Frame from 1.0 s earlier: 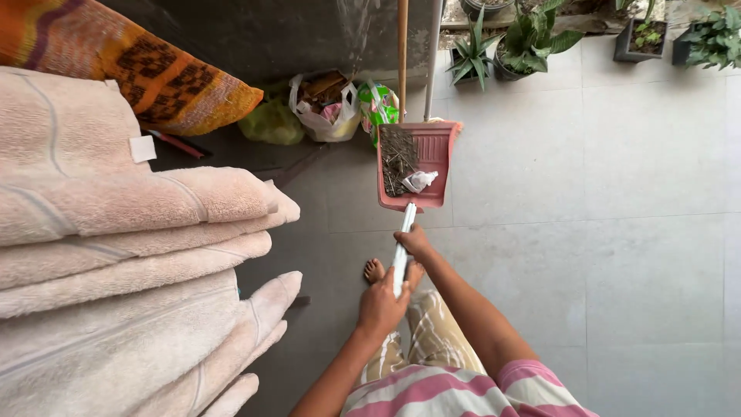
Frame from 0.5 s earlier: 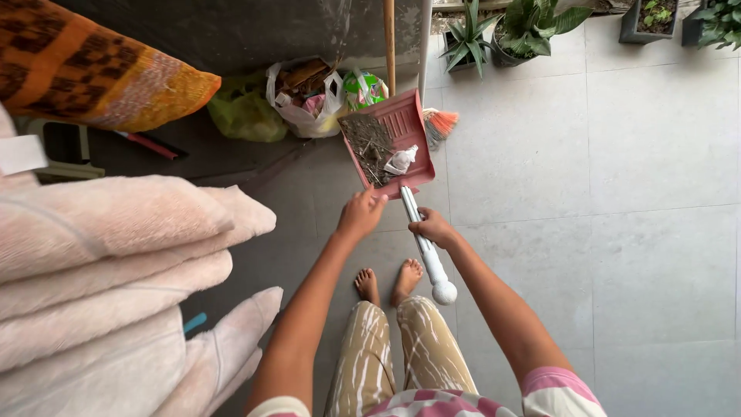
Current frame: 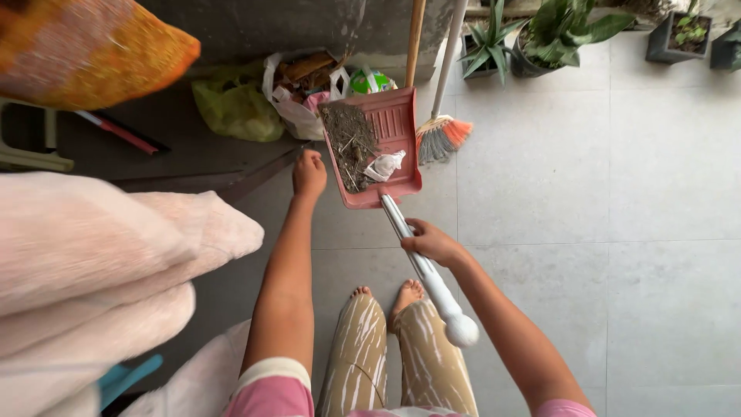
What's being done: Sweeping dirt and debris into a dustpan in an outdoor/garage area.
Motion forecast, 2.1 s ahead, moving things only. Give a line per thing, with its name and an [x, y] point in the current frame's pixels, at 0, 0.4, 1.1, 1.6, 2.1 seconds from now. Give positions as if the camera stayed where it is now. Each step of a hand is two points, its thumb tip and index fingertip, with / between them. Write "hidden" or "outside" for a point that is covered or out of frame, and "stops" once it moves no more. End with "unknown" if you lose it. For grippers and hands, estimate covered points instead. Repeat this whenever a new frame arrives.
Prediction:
red dustpan with white handle: [373, 151] [345, 151] [347, 133] [333, 113] [334, 95]
white plastic trash bag: [301, 95] [301, 95] [301, 129] [287, 94] [304, 84]
left hand: [318, 158]/[316, 154] [302, 148]/[292, 139] [331, 150]/[330, 144] [314, 136]/[310, 136] [289, 96]/[284, 89]
right hand: [403, 245]/[401, 224] [407, 238]/[399, 212] [384, 174]/[382, 162] [393, 139]/[383, 132] [364, 118]/[356, 118]

